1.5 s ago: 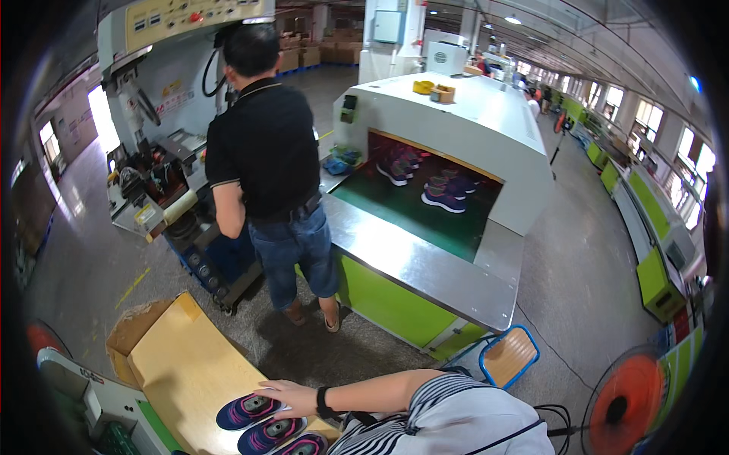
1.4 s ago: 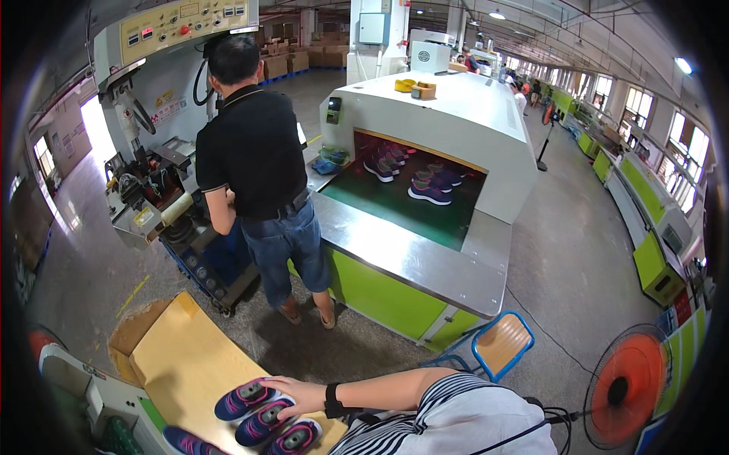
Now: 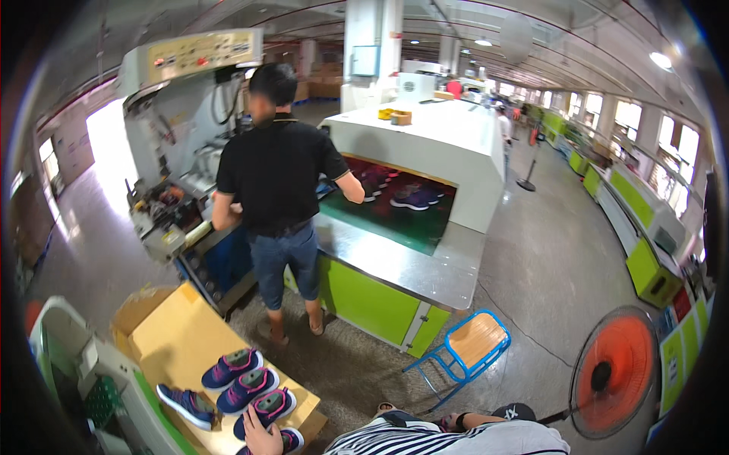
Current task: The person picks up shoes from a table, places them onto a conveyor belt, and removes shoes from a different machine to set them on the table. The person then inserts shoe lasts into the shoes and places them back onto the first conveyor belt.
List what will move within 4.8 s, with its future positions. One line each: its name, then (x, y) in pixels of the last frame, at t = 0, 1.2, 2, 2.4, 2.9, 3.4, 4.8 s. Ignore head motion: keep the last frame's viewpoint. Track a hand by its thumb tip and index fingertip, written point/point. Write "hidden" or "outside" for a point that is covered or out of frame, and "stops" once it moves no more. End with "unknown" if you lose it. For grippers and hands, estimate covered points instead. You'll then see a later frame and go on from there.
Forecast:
navy sneaker with pink laces: (232, 367) (221, 311) (86, 375) stops
navy sneaker with pink laces: (186, 404) (152, 393) (80, 404) stops
navy sneaker with pink laces: (247, 390) (247, 390) (247, 390) (247, 390) (247, 390) (247, 390) (219, 361)
navy sneaker with pink laces: hidden hidden hidden hidden (183, 378) (183, 378) (183, 407)
left hand: (276, 422)/(252, 404) (182, 413)/(184, 404) (212, 438)/(207, 437) (261, 431)/(252, 427) (257, 431)/(257, 433) (255, 429)/(256, 432) (201, 410)/(185, 425)
right hand: (445, 438)/(447, 426) (245, 315)/(229, 290) (200, 370)/(185, 361) (350, 362)/(348, 357) (408, 383)/(412, 380) (391, 384)/(392, 381) (254, 350)/(242, 332)

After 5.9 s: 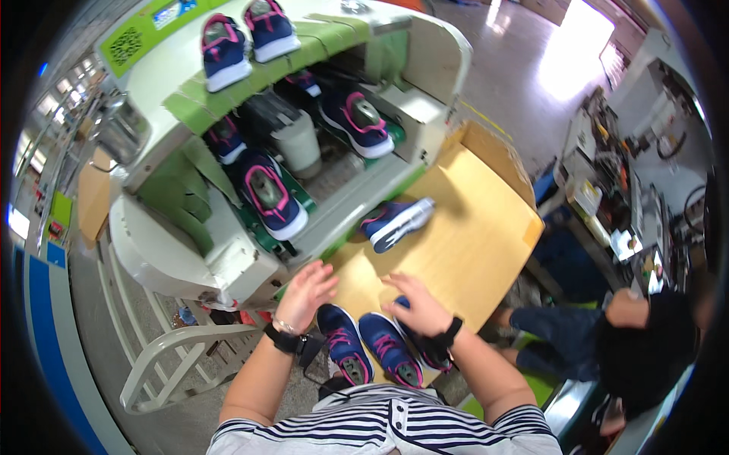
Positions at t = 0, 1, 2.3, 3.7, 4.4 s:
navy sneaker with pink laces: (396, 223) (413, 225) (456, 334) (456, 334) (454, 320)
navy sneaker with pink laces: hidden hidden hidden (402, 244) (404, 230)
left hand: (312, 271)/(323, 265) (410, 218)/(396, 190) (380, 367)/(391, 335) (380, 366)/(396, 348) (379, 241)/(358, 224)
right hand: (386, 304)/(388, 274) (395, 342)/(409, 310) (402, 410)/(407, 408) (396, 437)/(400, 435) (448, 349)/(472, 330)

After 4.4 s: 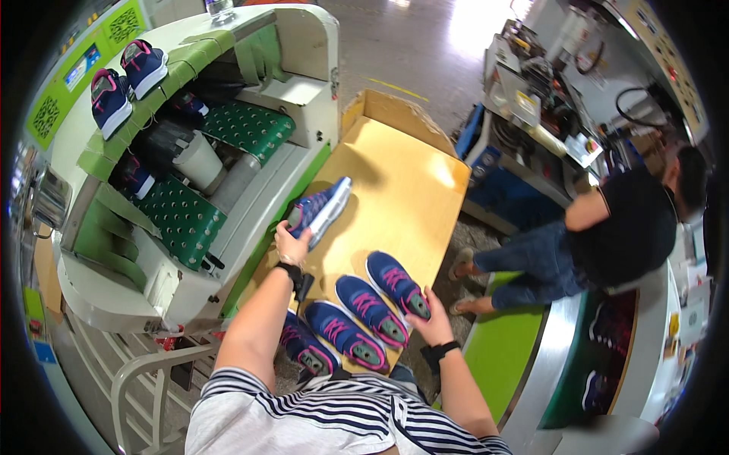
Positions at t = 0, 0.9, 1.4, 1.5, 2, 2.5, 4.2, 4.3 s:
navy sneaker with pink laces: (371, 312) (371, 312) (365, 312) (363, 309) (367, 307) (379, 292) (214, 124) (214, 124)
navy sneaker with pink laces: (398, 286) (225, 107) (206, 122) (206, 122) (206, 122) (206, 122) hidden hidden
navy sneaker with pink laces: (319, 212) (157, 198) (152, 203) (152, 203) (152, 203) (152, 203) hidden hidden
navy sneaker with pink laces: hidden hidden (371, 223) (371, 223) (307, 236) (305, 242) hidden hidden
left hand: (303, 231)/(279, 221) (189, 214)/(154, 222) (321, 337)/(301, 310) (321, 334)/(296, 307) (290, 254)/(274, 225) (302, 260)/(286, 237) (328, 342)/(323, 309) (330, 343)/(326, 311)
right hand: (407, 317)/(425, 290) (254, 131)/(266, 101) (365, 328)/(367, 291) (377, 342)/(387, 303) (382, 336)/(393, 304) (398, 305)/(404, 279) (412, 390)/(416, 388) (410, 396)/(414, 395)

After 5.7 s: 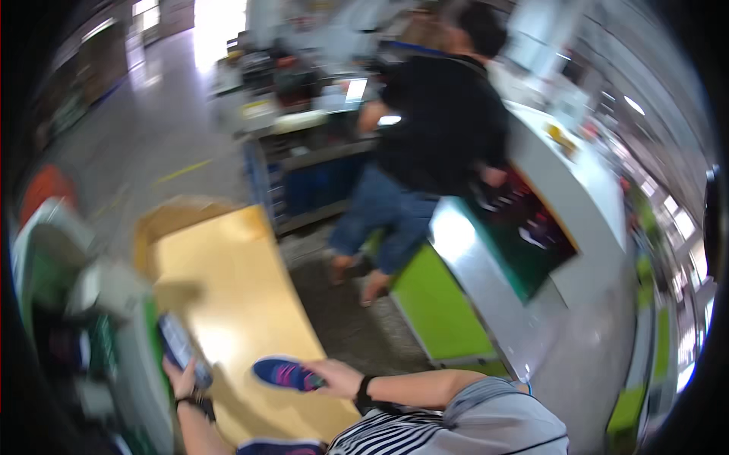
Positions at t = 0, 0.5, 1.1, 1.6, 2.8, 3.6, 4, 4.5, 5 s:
navy sneaker with pink laces: (289, 374) (288, 367) (305, 369) (306, 371) hidden (303, 368) (303, 367) (306, 367) (312, 367)
navy sneaker with pink laces: (182, 347) (238, 378) (296, 402) stops
left hand: (198, 352)/(173, 343) (233, 391)/(194, 374) (289, 418)/(269, 409) (262, 426)/(256, 423) (259, 424)/(255, 420) (258, 421)/(256, 419) (261, 426)/(257, 422) (260, 423)/(258, 421) (271, 424)/(273, 425)

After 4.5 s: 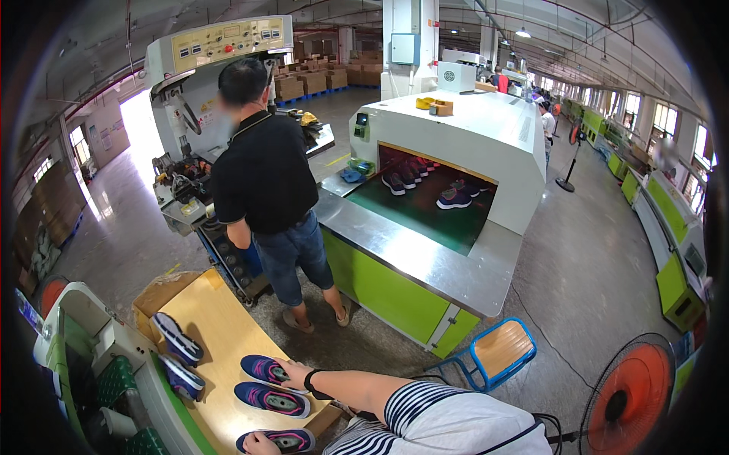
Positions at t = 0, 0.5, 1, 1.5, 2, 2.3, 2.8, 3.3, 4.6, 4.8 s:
navy sneaker with pink laces: (277, 441) (276, 439) (272, 434) (277, 423) stops
navy sneaker with pink laces: (182, 378) (182, 378) (182, 378) (182, 378) (179, 383) (211, 435) (241, 454) (242, 450) (225, 449) (225, 449)
navy sneaker with pink laces: (179, 338) (179, 338) (179, 338) (179, 338) (189, 326) (230, 327) (229, 335) (250, 342) stops
navy sneaker with pink laces: hidden hidden hidden hidden hidden hidden hidden (195, 398) (219, 421) (213, 427)
left hand: (256, 433)/(258, 435) (265, 430)/(269, 434) (262, 419)/(268, 425) (214, 404)/(202, 411) (206, 402)/(175, 403) outside/(216, 449) outside (240, 452)/outside (229, 427)/(210, 435) (230, 435)/(210, 444)
right hand: (283, 385)/(273, 358) (292, 381)/(283, 355) (297, 384)/(286, 356) (242, 347)/(223, 331) (229, 333)/(210, 319) (279, 327)/(256, 323) (266, 349)/(255, 322) (282, 351)/(271, 322) unknown

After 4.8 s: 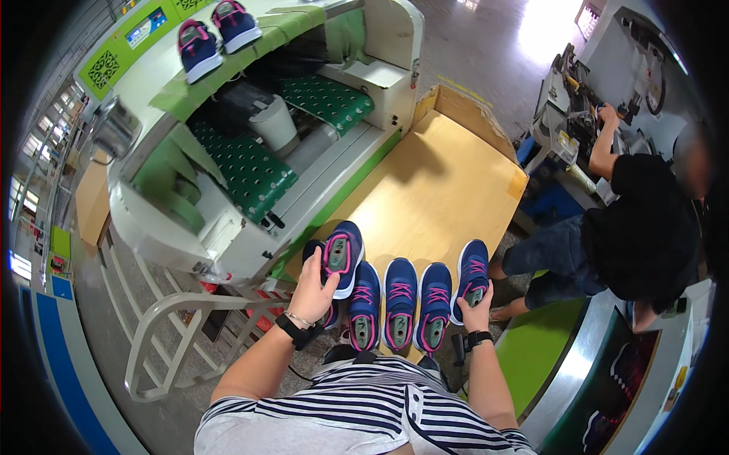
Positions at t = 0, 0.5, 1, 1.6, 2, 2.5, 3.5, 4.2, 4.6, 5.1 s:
navy sneaker with pink laces: (433, 306) (433, 306) (433, 306) (433, 306) (433, 306) (433, 306) (433, 306) (434, 299) (431, 304) (446, 299)
navy sneaker with pink laces: (312, 255) (331, 272) (332, 272) (311, 270) stops
navy sneaker with pink laces: (473, 280) (479, 275) (478, 275) (470, 279) (470, 280) (467, 275) (305, 78) stops
navy sneaker with pink laces: hidden hidden hidden (375, 196) (382, 191) (418, 190) (245, 153) (234, 143) stops
left hand: (337, 277)/(315, 248) (347, 296)/(315, 274) (349, 295)/(316, 276) (331, 282)/(298, 254) (376, 199)/(343, 203) (421, 212)/(407, 178) (265, 148)/(221, 152) (355, 282)/(358, 257) (354, 284)/(356, 257) (411, 206)/(391, 177)
right hand: (461, 300)/(492, 280) (469, 293)/(497, 271) (471, 291)/(499, 270) (459, 294)/(489, 275) (455, 302)/(485, 282) (455, 306)/(484, 285) (393, 206)/(388, 184) (425, 318)/(453, 298) (424, 319)/(454, 302) (443, 314)/(466, 298)

